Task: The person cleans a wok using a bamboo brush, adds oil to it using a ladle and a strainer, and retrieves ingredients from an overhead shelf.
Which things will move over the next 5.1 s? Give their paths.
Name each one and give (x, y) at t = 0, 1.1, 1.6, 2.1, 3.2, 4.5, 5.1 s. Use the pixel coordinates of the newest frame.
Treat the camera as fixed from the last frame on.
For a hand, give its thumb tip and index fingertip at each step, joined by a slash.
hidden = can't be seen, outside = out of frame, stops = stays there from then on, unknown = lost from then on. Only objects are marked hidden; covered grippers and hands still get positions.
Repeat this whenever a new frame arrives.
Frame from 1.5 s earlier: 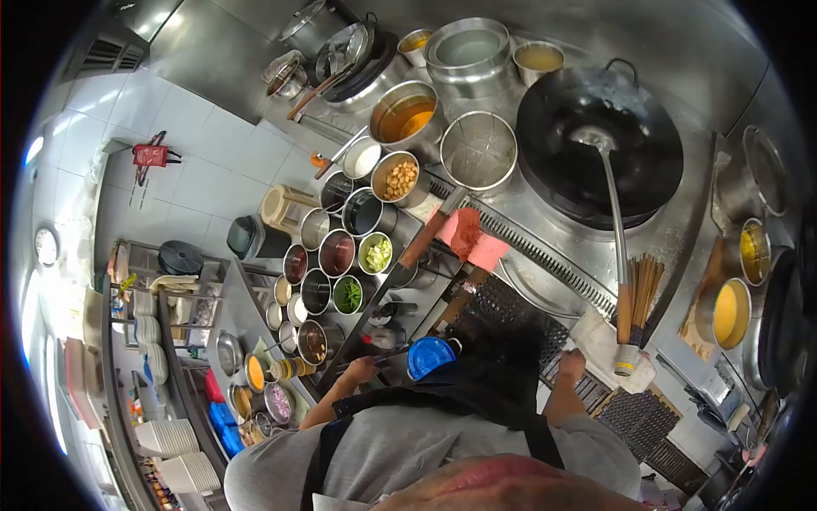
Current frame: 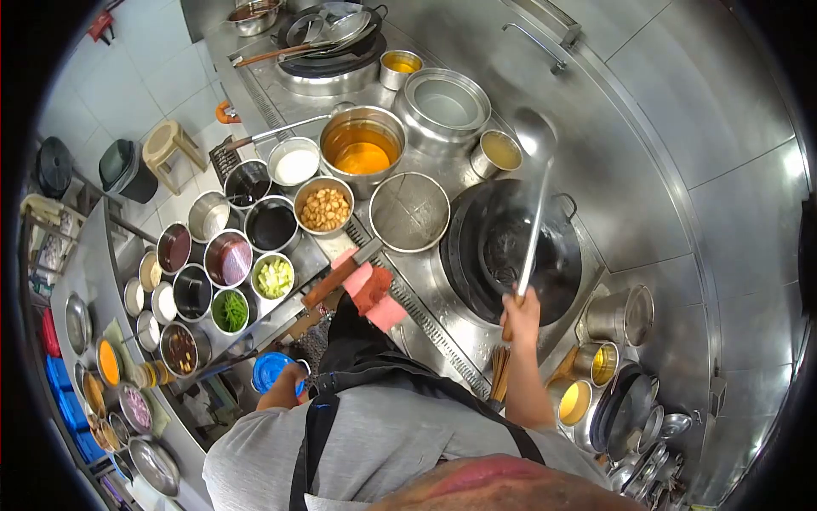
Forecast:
long steel ladle with wooden grip: (540, 211) (446, 115) (530, 218) (585, 314) (510, 383) (517, 397) (517, 397)
bamboo wok brush: (499, 373) (499, 373) (499, 373) (499, 373) (499, 373) (527, 293) (537, 358)
red cloth: (373, 289) (373, 289) (373, 289) (376, 287) (428, 289) (418, 282) (467, 291)
left hand: (301, 378)/(300, 376) (294, 337)/(295, 336) (303, 345)/(299, 343) (373, 297)/(367, 295) (445, 297)/(446, 294) (433, 283)/(430, 282) (482, 294)/(483, 296)
right hand: (507, 296)/(513, 288) (441, 118)/(438, 121) (543, 264)/(532, 256) (557, 394)/(572, 380) (482, 418)/(506, 408) (534, 347)/(551, 331) (534, 408)/(549, 398)

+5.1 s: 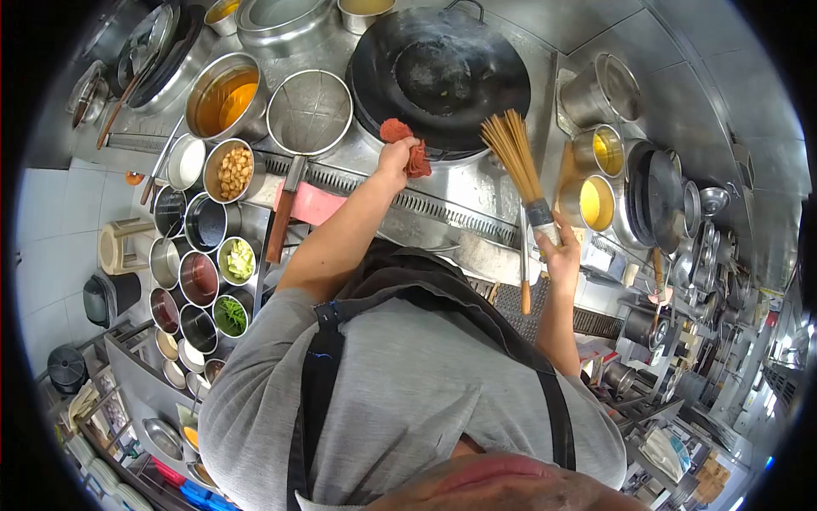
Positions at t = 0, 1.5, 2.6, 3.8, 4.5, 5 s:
black wok: (442, 79) (431, 76) (434, 72) (415, 75) (456, 84) (456, 78)
bamboo wok brush: (521, 172) (422, 28) (529, 115) (482, 200) (469, 166) (461, 158)
red cloth: (405, 144) (366, 122) (369, 125) (346, 125) (378, 137) (367, 132)
left hand: (417, 138)/(419, 139) (369, 122)/(373, 116) (377, 124)/(381, 127) (348, 134)/(352, 122) (376, 157)/(367, 130) (365, 151)/(356, 131)
right hand: (539, 233)/(553, 213) (436, 58)/(444, 42) (553, 156)/(555, 148) (499, 251)/(509, 227) (492, 217)/(497, 194) (484, 210)/(491, 186)

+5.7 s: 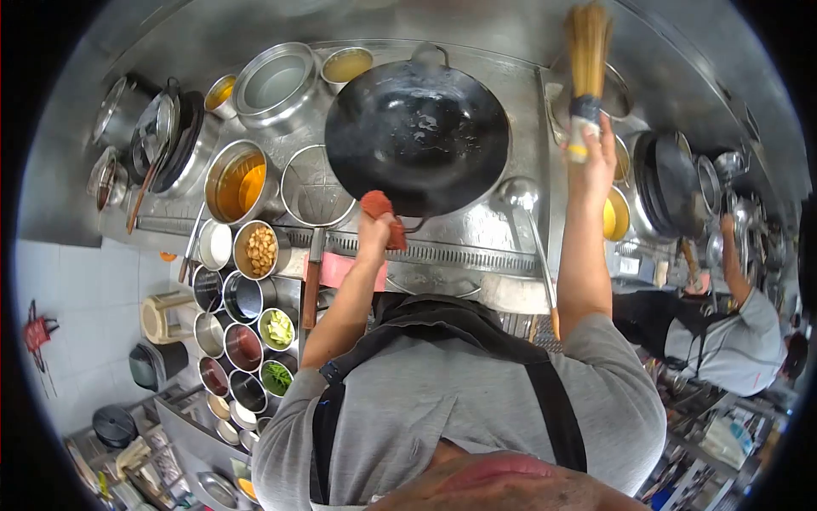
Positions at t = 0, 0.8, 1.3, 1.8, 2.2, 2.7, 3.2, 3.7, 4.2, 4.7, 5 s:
black wok: (416, 138) (428, 128) (429, 129) (429, 129) (429, 129) (433, 124) (429, 119) (432, 120) (432, 119) (438, 150) (435, 149)
bamboo wok brush: (586, 79) (489, 114) (413, 151) (437, 141) (538, 61) (514, 263) stops
red cloth: (382, 215) (401, 201) (348, 252) (351, 269) (351, 277) stops
left hand: (389, 215)/(383, 200) (409, 198)/(404, 194) (361, 257)/(345, 251) (362, 277)/(335, 265) (365, 250)/(341, 230) (447, 215)/(436, 217) (446, 214)/(432, 214) (437, 212)/(426, 213) (442, 214)/(431, 213) (471, 243)/(452, 238) (470, 257)/(454, 253)
right hand: (587, 127)/(600, 113) (507, 133)/(504, 116) (454, 170)/(448, 146) (469, 170)/(468, 147) (560, 103)/(573, 89) (539, 316)/(542, 301) (517, 320)/(527, 309) (497, 398)/(501, 396) (504, 425)/(506, 424) (533, 421)/(534, 418) (529, 420)/(530, 417)

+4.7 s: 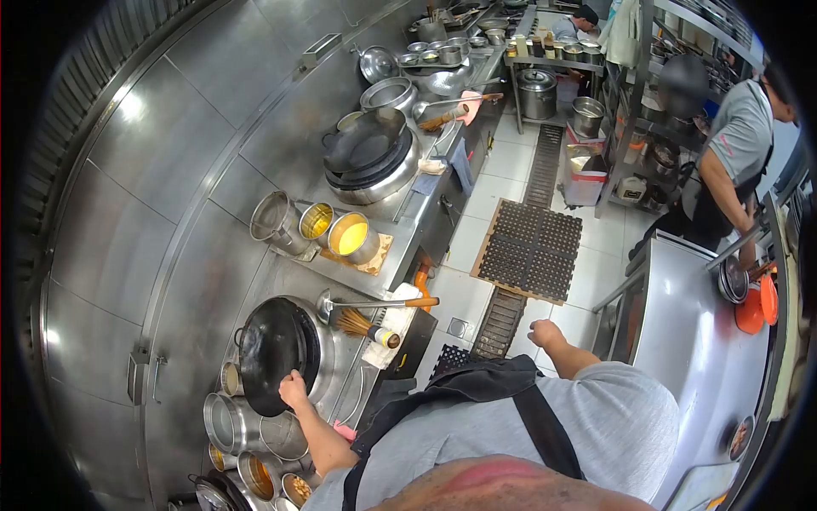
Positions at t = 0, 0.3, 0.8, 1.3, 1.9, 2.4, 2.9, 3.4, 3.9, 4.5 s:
long steel ladle with wooden grip: (368, 304) (368, 304) (368, 304) (368, 304) (368, 304) (368, 304) (368, 304) (363, 306) (368, 301) (290, 203)
fine mesh strainer with metal handle: (269, 216) (269, 216) (269, 216) (269, 216) (269, 216) (269, 216) (269, 216) (269, 216) (271, 218) (231, 343)
left hand: (293, 371)/(295, 379) (314, 371)/(316, 379) (315, 368)/(317, 377) (314, 368)/(316, 377) (309, 366)/(311, 374) (292, 366)/(295, 371) (294, 369)/(295, 375) (289, 322)/(285, 318) (279, 232)/(283, 231) (274, 368)/(270, 367)
right hand: (532, 335)/(533, 331) (532, 339)/(534, 334) (531, 325)/(533, 319) (532, 325)/(534, 320) (521, 325)/(525, 318) (501, 326)/(505, 318) (471, 329)/(473, 322) (408, 304)/(407, 294) (400, 293)/(398, 286) (320, 211)/(311, 206)

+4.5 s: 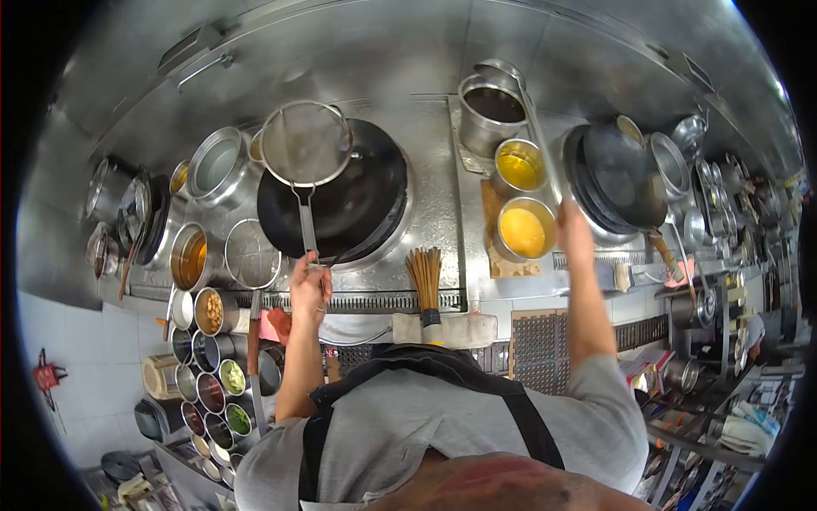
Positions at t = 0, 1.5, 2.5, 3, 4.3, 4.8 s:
long steel ladle with wooden grip: (537, 134) (527, 113) (472, 102) (378, 107) (532, 100) (527, 112)
fine mesh strainer with metal handle: (306, 144) (331, 185) (351, 168) (327, 186) (331, 124) (318, 134)
left hand: (319, 268)/(316, 253) (318, 305)/(319, 292) (319, 288)/(324, 276) (305, 309)/(309, 295) (317, 308)/(317, 289) (318, 310)/(317, 290)
right hand: (560, 217)/(562, 199) (559, 105)/(568, 102) (552, 120)/(546, 96) (404, 63)/(377, 62) (557, 82)/(564, 80) (533, 100)/(543, 96)

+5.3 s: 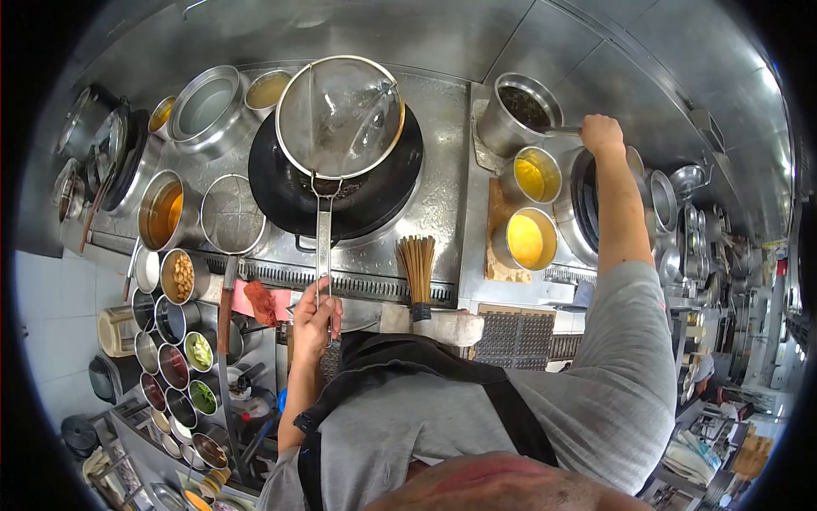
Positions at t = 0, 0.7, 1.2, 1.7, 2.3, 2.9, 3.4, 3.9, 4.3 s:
long steel ladle with wooden grip: (559, 129) (583, 139) (553, 111) (425, 102) (560, 81) (558, 118) (563, 129) (575, 132) (556, 101)
fine mesh strainer with metal handle: (340, 118) (335, 166) (336, 169) (303, 188) (284, 137) (323, 157) (335, 148) (329, 162) (324, 161)
left hand: (331, 300)/(330, 279) (325, 307)/(326, 289) (324, 296)/(328, 277) (309, 297)/(313, 280) (291, 288)/(293, 268) (319, 289)/(320, 274) (327, 289)/(327, 271) (319, 298)/(321, 280) (315, 293)/(319, 274)
right hand: (584, 130)/(591, 131) (637, 161)/(651, 159) (641, 157)/(661, 155) (554, 99)/(553, 82) (638, 105)/(643, 106) (600, 121)/(602, 124) (589, 131)/(599, 126) (630, 154)/(646, 148) (637, 144)/(651, 137)

